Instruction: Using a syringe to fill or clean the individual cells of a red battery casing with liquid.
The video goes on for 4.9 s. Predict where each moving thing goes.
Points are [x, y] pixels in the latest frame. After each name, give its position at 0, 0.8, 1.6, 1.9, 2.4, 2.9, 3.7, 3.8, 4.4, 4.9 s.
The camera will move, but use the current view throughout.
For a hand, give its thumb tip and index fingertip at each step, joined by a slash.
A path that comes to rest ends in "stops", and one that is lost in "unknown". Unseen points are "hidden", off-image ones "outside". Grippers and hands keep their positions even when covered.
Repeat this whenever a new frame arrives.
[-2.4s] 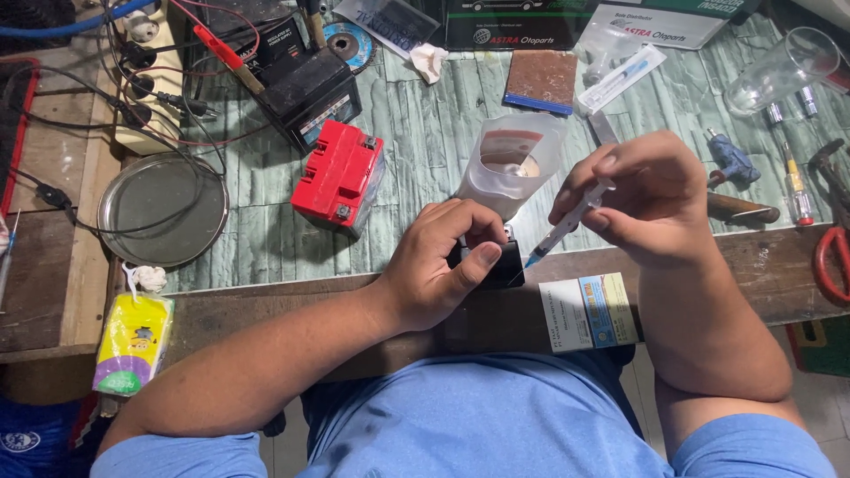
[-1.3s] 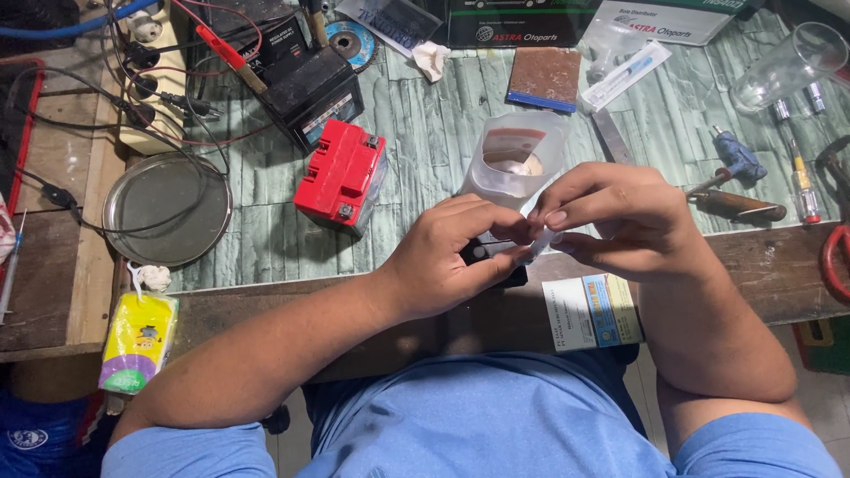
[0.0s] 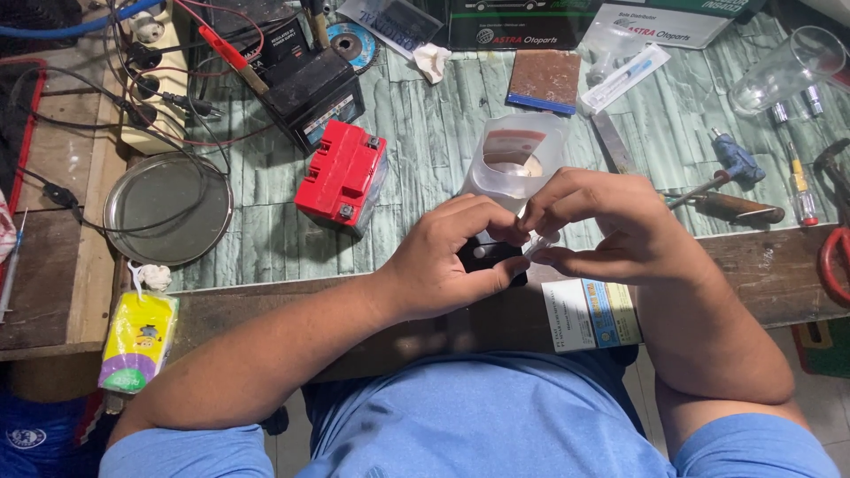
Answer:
clear syringe with blue needle hub: [535, 246] [531, 246] [533, 254] [535, 254] [538, 252] [539, 252] [540, 254] [540, 254] [584, 207] [648, 143]
left hand: [522, 262]/[523, 239] [527, 253]/[537, 241] [527, 263]/[542, 252] [526, 259]/[540, 248] [528, 256]/[543, 249] [529, 259]/[541, 253] [526, 268]/[529, 254] [530, 270]/[536, 254] [497, 234]/[514, 216] [471, 225]/[476, 201]
right hand: [532, 253]/[536, 234] [535, 252]/[533, 237] [537, 264]/[542, 254] [536, 261]/[541, 252] [538, 260]/[542, 248] [540, 258]/[547, 247] [548, 276]/[549, 242] [541, 276]/[540, 237] [607, 190]/[592, 161] [705, 111]/[694, 78]

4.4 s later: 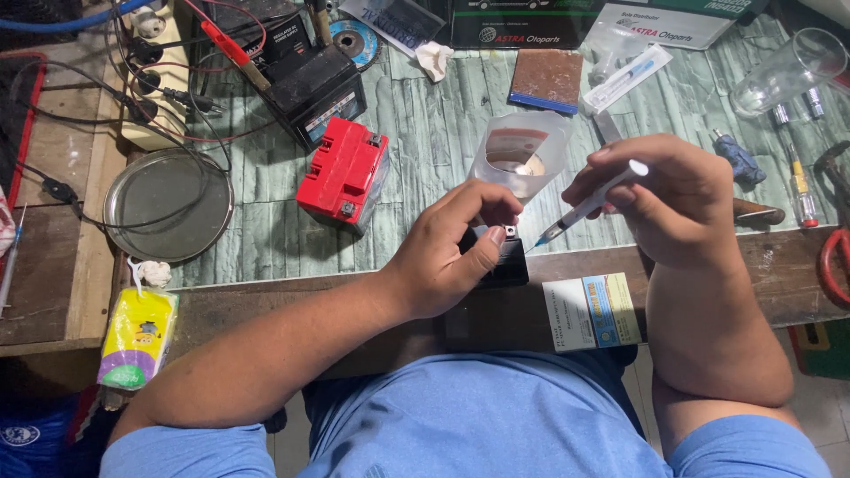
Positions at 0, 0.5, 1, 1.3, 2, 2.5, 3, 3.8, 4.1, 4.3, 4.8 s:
clear syringe with blue needle hub: [588, 206] [652, 142] [656, 115] [637, 120] [627, 126] [625, 129] [624, 129] [615, 130] [647, 124] [670, 128] [596, 220]
left hand: [501, 232]/[518, 214] [475, 223]/[480, 199] [479, 234]/[484, 206] [483, 241]/[488, 207] [492, 247]/[503, 233] [494, 249]/[504, 235] [493, 250]/[501, 241] [499, 260]/[502, 252] [499, 266]/[503, 262] [496, 265]/[496, 263] [483, 247]/[504, 257]
right hand: [611, 189]/[597, 160] [711, 110]/[700, 78] [680, 124]/[724, 67] [644, 114]/[711, 82] [642, 113]/[703, 87] [648, 118]/[694, 96] [661, 111]/[696, 98] [654, 116]/[680, 97] [693, 120]/[724, 89] [724, 118]/[760, 84] [622, 212]/[638, 176]

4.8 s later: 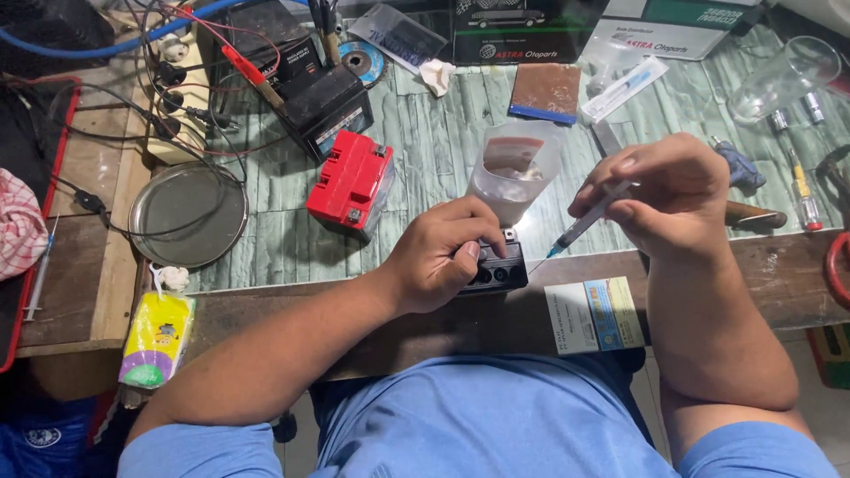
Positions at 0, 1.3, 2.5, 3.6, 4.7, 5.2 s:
clear syringe with blue needle hub: [587, 219] [525, 250] [529, 257] [530, 261] [522, 253] [524, 255]
left hand: [479, 245]/[501, 257] [496, 252]/[511, 243] [519, 275]/[521, 256] [521, 281]/[517, 264] [528, 278]/[517, 266] [524, 277]/[523, 260]
right hand: [611, 211]/[624, 176] [538, 254]/[534, 241] [528, 266]/[524, 257] [533, 267]/[528, 264] [552, 268]/[510, 260] [546, 255]/[508, 249]

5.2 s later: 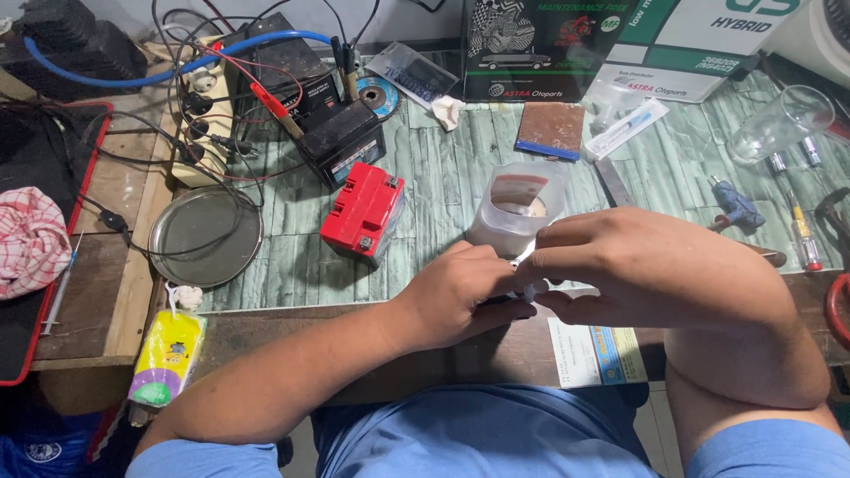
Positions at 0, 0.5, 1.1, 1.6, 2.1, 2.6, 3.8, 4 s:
right hand: [549, 290]/[513, 283] [533, 297]/[532, 285] [538, 295]/[550, 287] [539, 292]/[560, 285] [543, 291]/[571, 283] [543, 295]/[565, 283] [545, 294]/[562, 282] [551, 298]/[554, 279]

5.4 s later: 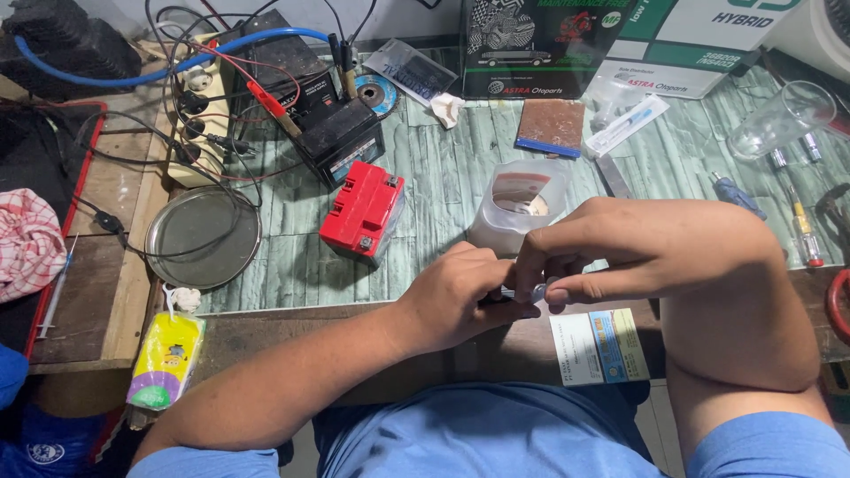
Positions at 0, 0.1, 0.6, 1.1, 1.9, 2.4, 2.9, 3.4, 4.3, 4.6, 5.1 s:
clear syringe with blue needle hub: [538, 292] [538, 290] [621, 270] [630, 176] [596, 184] [588, 187] [588, 185] [620, 197] [593, 293] [596, 297] [598, 297]
left hand: [531, 311]/[526, 291] [531, 309]/[524, 291] [521, 317]/[474, 259] [522, 315]/[484, 269] [526, 312]/[490, 280] [527, 309]/[488, 286] [528, 311]/[490, 286] [518, 294]/[490, 284] [513, 286]/[496, 279] [516, 285]/[499, 285] [512, 290]/[490, 291]
right hand: [550, 303]/[529, 304] [550, 302]/[528, 300] [691, 268]/[636, 267] [705, 177]/[677, 146] [646, 190]/[630, 154] [639, 195]/[631, 162] [643, 193]/[633, 162] [694, 210]/[672, 187] [637, 322]/[595, 305] [637, 319]/[590, 311] [644, 321]/[595, 310]

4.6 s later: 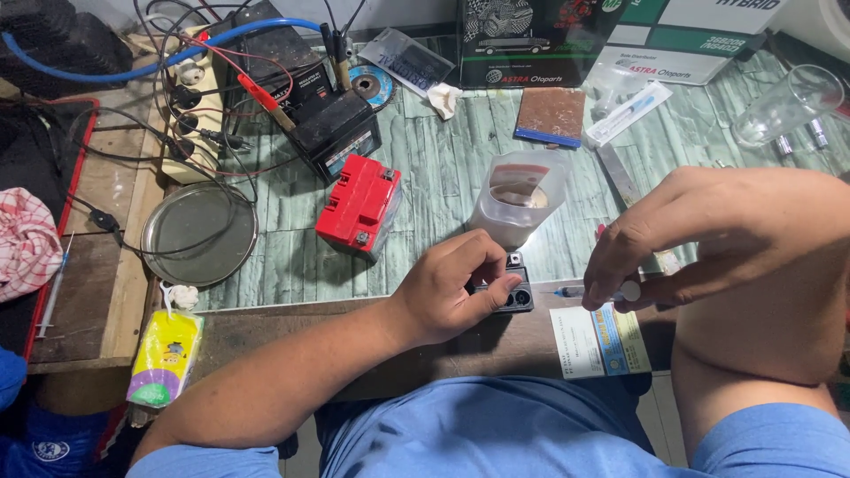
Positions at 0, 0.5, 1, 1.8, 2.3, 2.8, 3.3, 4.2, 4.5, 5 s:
clear syringe with blue needle hub: [595, 291] [598, 291] [572, 280] [552, 281] [538, 286] stops
left hand: [514, 278]/[497, 279] [510, 284]/[488, 285] [514, 289]/[495, 286] [512, 280]/[498, 282] [525, 304]/[528, 280] [528, 302]/[536, 283] [528, 307]/[541, 285] [528, 304]/[537, 281] stops
right hand: [637, 313]/[589, 306] [645, 315]/[595, 304] [613, 294]/[580, 285] [580, 291]/[545, 285] [554, 297]/[534, 287] [555, 300]/[543, 295] [558, 301]/[547, 294] [556, 292]/[545, 276] [562, 295]/[541, 278] [568, 296]/[545, 281]

